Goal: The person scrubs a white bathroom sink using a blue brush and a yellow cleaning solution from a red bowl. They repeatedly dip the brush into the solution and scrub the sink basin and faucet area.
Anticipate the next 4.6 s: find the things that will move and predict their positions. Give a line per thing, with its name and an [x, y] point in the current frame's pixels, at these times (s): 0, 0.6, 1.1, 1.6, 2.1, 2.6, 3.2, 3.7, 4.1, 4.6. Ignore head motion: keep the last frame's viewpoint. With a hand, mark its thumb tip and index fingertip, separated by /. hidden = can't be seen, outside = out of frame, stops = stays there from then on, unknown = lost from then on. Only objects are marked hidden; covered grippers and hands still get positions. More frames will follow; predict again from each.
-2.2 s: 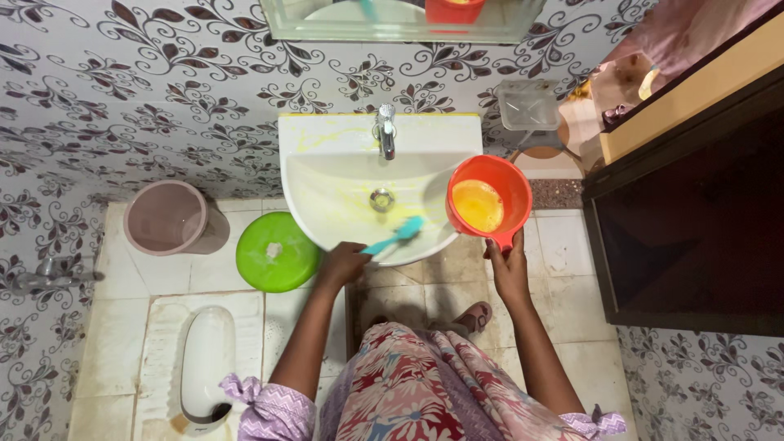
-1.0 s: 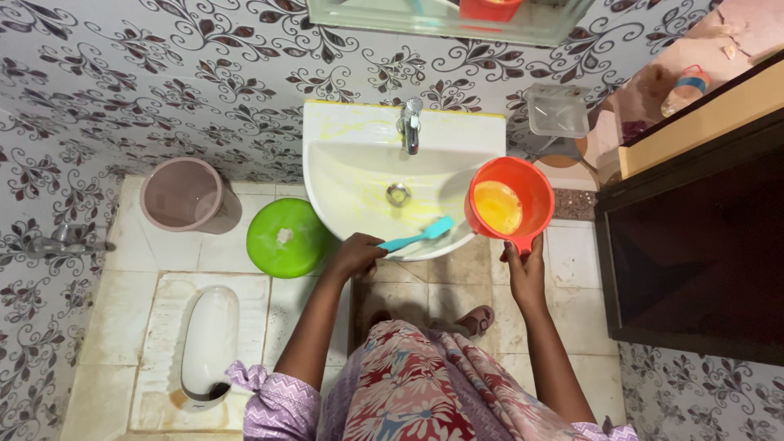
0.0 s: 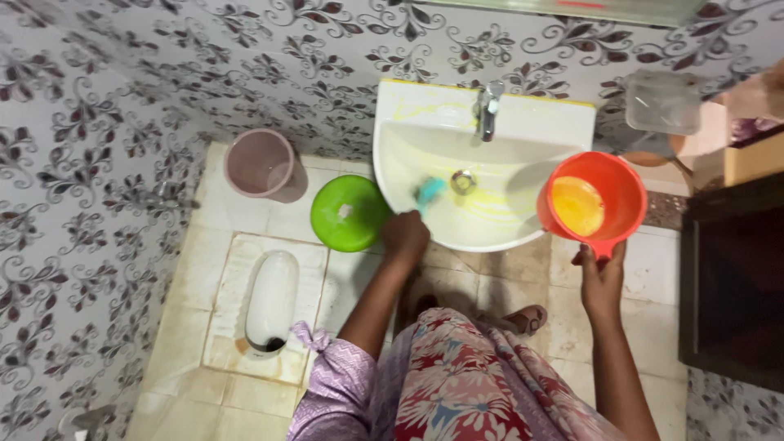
blue scrub brush: [424, 200] [417, 188] [423, 188] [414, 180] [405, 174] [402, 171] [395, 180] [389, 161] [390, 156] [408, 185]
left hand: [419, 224]/[416, 224] [417, 212]/[414, 210] [419, 212]/[418, 214] [415, 212]/[414, 210] [400, 205]/[398, 205] [397, 205]/[393, 191] [393, 197]/[391, 203] [375, 183]/[374, 176] [374, 175]/[373, 174] [393, 183]/[390, 182]

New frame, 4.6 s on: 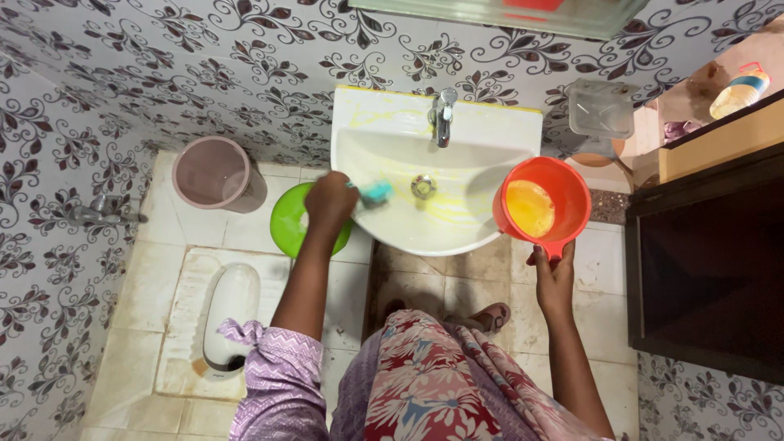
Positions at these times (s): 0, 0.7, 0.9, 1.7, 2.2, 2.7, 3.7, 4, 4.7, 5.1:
blue scrub brush: [366, 191] [431, 231] [364, 207] [339, 169] [394, 224] [446, 229] [366, 200] [436, 236] [430, 238] [385, 218]
red plastic bowl with handle: [543, 200] [541, 200] [542, 200] [542, 202] [544, 202] [544, 203] [552, 200] [552, 162] [510, 106] [521, 109]
left hand: [351, 189]/[348, 189] [398, 222]/[396, 231] [346, 202]/[341, 199] [318, 188]/[310, 179] [370, 225]/[367, 224] [406, 233]/[408, 238] [349, 224]/[347, 223] [408, 257]/[403, 247] [409, 259]/[410, 264] [399, 246]/[386, 232]
right hand: [537, 246]/[555, 227] [535, 246]/[556, 224] [535, 246]/[554, 225] [536, 248]/[557, 227] [542, 247]/[559, 229] [541, 247]/[558, 231] [555, 243]/[560, 224] [560, 206]/[571, 185] [533, 143]/[547, 121] [570, 163]/[571, 153]

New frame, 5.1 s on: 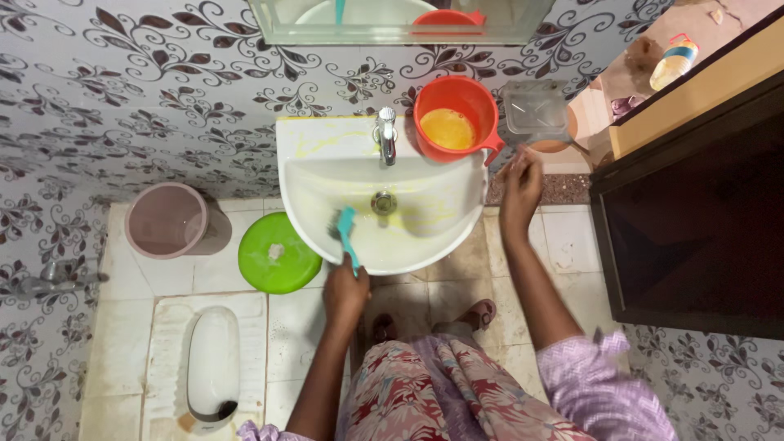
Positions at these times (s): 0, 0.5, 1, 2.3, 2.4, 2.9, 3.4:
blue scrub brush: [348, 240] [415, 250] [388, 218] [450, 107] [450, 108] [449, 114] [455, 116]
left hand: [365, 266]/[351, 253] [431, 285]/[425, 267] [358, 236]/[368, 233] [438, 103]/[441, 117] [435, 100]/[440, 110] [428, 114]/[435, 117] [436, 116]/[444, 118]
right hand: [516, 163]/[516, 152] [416, 259]/[427, 264] [482, 337]/[503, 356] [500, 368]/[502, 398] [500, 369]/[502, 398] [504, 364]/[506, 390] [509, 367]/[512, 391]

